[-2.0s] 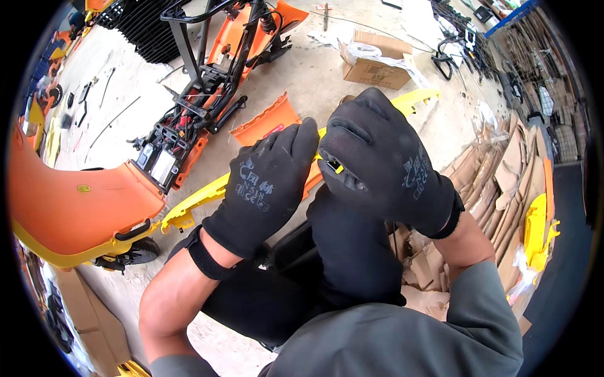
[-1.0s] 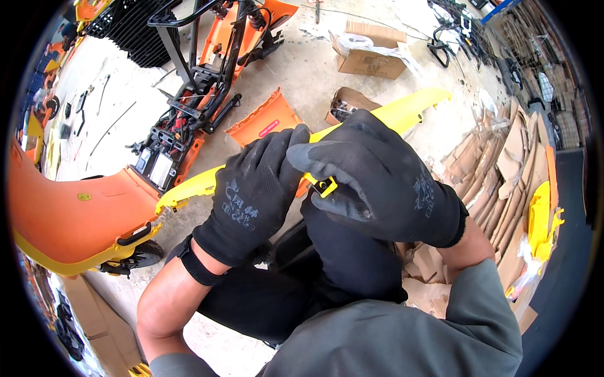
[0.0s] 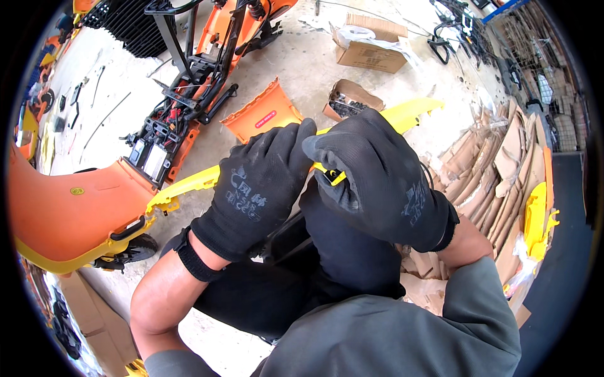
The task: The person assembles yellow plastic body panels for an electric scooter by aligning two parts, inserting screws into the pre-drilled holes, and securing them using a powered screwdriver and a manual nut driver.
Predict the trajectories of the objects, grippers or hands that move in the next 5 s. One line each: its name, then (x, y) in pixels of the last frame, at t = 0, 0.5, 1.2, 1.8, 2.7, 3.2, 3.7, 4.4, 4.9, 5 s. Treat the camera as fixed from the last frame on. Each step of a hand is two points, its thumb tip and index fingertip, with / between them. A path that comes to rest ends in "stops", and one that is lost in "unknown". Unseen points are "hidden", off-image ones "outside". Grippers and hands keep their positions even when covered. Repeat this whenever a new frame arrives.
long curved yellow body panel: (319, 134) (326, 97) (208, 113) (274, 122) (312, 153) (277, 165) (290, 166) (308, 163) stops
metal nut driver: hidden hidden hidden hidden (403, 192) (402, 128) (403, 132) (392, 127) (385, 127) (393, 121)
left hand: (298, 166)/(312, 125) (249, 144)/(254, 121) (169, 103)/(164, 91) (255, 152)/(263, 110) (289, 171)/(295, 131) (299, 175)/(308, 144) (302, 176)/(312, 145) (301, 188)/(327, 152) (301, 188)/(323, 161) (302, 186)/(325, 156)
right hand: (338, 170)/(319, 141) (306, 149)/(297, 123) (395, 104)/(393, 107) (350, 107)/(352, 102) (420, 203)/(416, 196) (367, 144)/(353, 141) (367, 147)/(351, 146) (351, 150)/(349, 149) (352, 150)/(348, 155) (365, 141)/(359, 149)

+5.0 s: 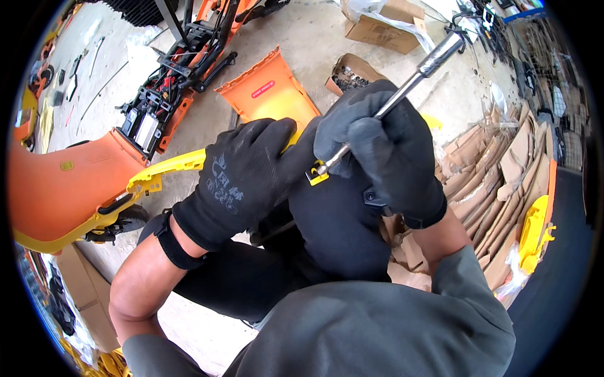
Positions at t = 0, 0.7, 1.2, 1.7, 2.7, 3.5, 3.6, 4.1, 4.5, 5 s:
long curved yellow body panel: (293, 139) (285, 145) (295, 145) (295, 146) (262, 131) (221, 117) (220, 120) (223, 120) (220, 121) (215, 122)
metal nut driver: (391, 104) (412, 133) (397, 115) (374, 89) (340, 124) (196, 39) (196, 39) (195, 41) (193, 45) (177, 48)
left hand: (283, 168)/(311, 136) (291, 169)/(315, 125) (284, 175)/(319, 142) (286, 175)/(317, 141) (260, 67)/(259, 55) (202, 31)/(196, 36) (200, 33)/(194, 33) (211, 40)/(201, 10) (210, 41)/(200, 2) (202, 41)/outside
right hand: (352, 125)/(345, 134) (339, 149)/(340, 139) (339, 140)/(339, 141) (358, 95)/(342, 119) (342, 126)/(317, 103) (207, 78)/(205, 72) (208, 79)/(202, 68) (205, 84)/(201, 71) (202, 77)/(199, 62) (190, 78)/(190, 53)

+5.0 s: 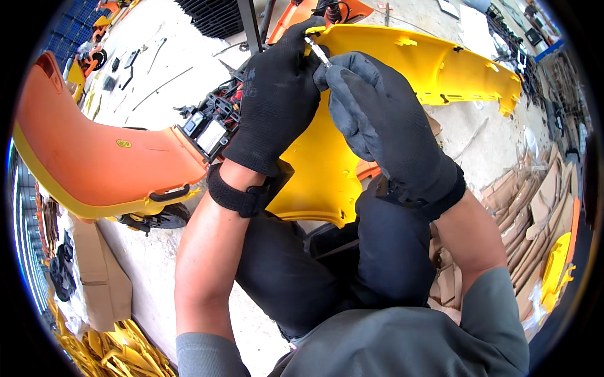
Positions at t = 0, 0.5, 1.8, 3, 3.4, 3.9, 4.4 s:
long curved yellow body panel: (323, 134) (328, 134) (320, 146) (326, 145) stops
metal nut driver: (327, 62) (333, 62) (331, 61) (344, 71) (343, 71) (348, 71) (350, 73)
left hand: (322, 63)/(321, 25) (327, 64)/(332, 24) (334, 70)/(324, 45) (348, 72)/(341, 30) (344, 70)/(336, 33) (337, 68)/(332, 46) (331, 69)/(332, 45)
right hand: (338, 90)/(333, 70) (336, 102)/(333, 81) (349, 85)/(331, 68) (357, 88)/(338, 86) (349, 90)/(331, 86) (355, 82)/(336, 89) (357, 87)/(335, 95)

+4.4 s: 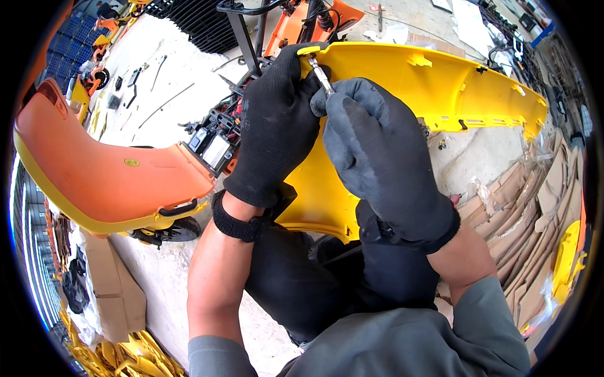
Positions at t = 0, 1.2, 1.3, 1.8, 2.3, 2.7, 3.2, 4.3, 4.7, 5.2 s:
long curved yellow body panel: (316, 156) (371, 93) (378, 91) (392, 96) (427, 77) (403, 72) (353, 56) (373, 48) (391, 63) (402, 54)
metal nut driver: (328, 88) (455, 120) (460, 117) (485, 118) (544, 107) hidden hidden (473, 126) (472, 98) (482, 67)
left hand: (316, 82)/(314, 58) (340, 107)/(357, 67) (346, 111)/(367, 71) (352, 112)/(375, 71) (273, 105)/(268, 80) (235, 100)/(242, 97) (188, 85)/(200, 74) (216, 62)/(236, 45) (287, 77)/(292, 81) (344, 65)/(345, 72)
right hand: (334, 101)/(317, 110) (438, 68)/(403, 79) (438, 80)/(413, 79) (444, 118)/(424, 98) (494, 77)/(479, 75) (508, 99)/(483, 79) (488, 114)/(477, 93) (465, 94)/(457, 99) (460, 77)/(456, 79) (471, 69)/(471, 85)

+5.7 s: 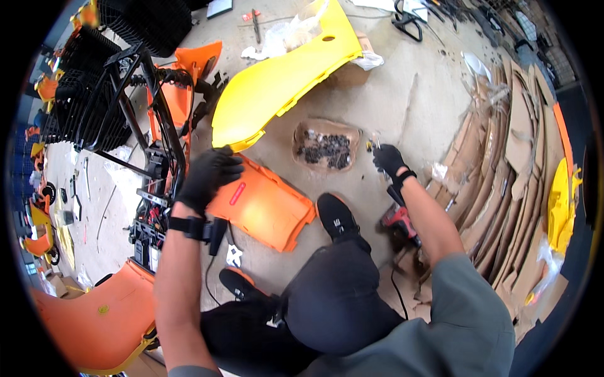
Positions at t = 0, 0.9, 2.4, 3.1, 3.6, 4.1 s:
metal nut driver: (379, 151) (368, 168) stops
wide yellow body panel: (558, 205) (558, 205) (546, 203) (520, 231) (529, 227) (526, 225)
left hand: (226, 149)/(232, 153) (225, 227)/(220, 212) (234, 223)/(223, 203) (287, 227)/(284, 200) outside (493, 259)/(453, 237)
right hand: (373, 146)/(373, 156) (503, 149)/(498, 158) (500, 197)/(516, 191) (450, 267)/(474, 256) (463, 268)/(488, 254) (467, 287)/(490, 270)

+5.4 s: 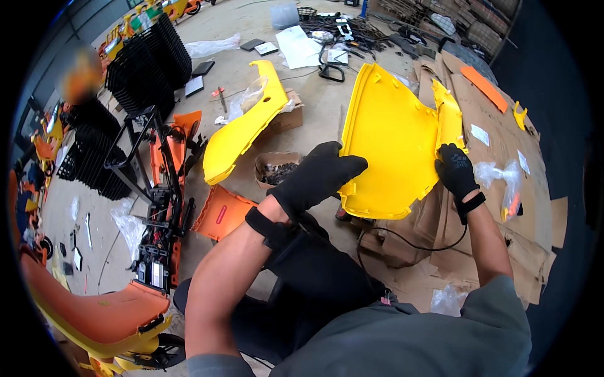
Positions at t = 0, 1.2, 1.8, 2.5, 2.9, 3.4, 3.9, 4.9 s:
long curved yellow body panel: (245, 127) (245, 127) (245, 127) (223, 141) (207, 111) (178, 101) (179, 101) (218, 227)
wide yellow body panel: (389, 141) (202, 181) (232, 236) (237, 233) stops
small curved yellow cover: (448, 123) (483, 139) (492, 138) stops
left hand: (363, 164)/(353, 162) (159, 237)/(163, 224) (193, 281)/(193, 268) (210, 290)/(201, 282) (182, 236)/(174, 224) (155, 212)/(123, 192) (114, 230)/(121, 224) (205, 293)/(213, 292)
right hand: (439, 162)/(442, 150) (471, 121)/(477, 121) (316, 164)/(322, 165) (260, 116)/(258, 114) (247, 94)/(244, 87) (184, 41)/(198, 49) (139, 109)/(161, 91) (346, 185)/(346, 187)

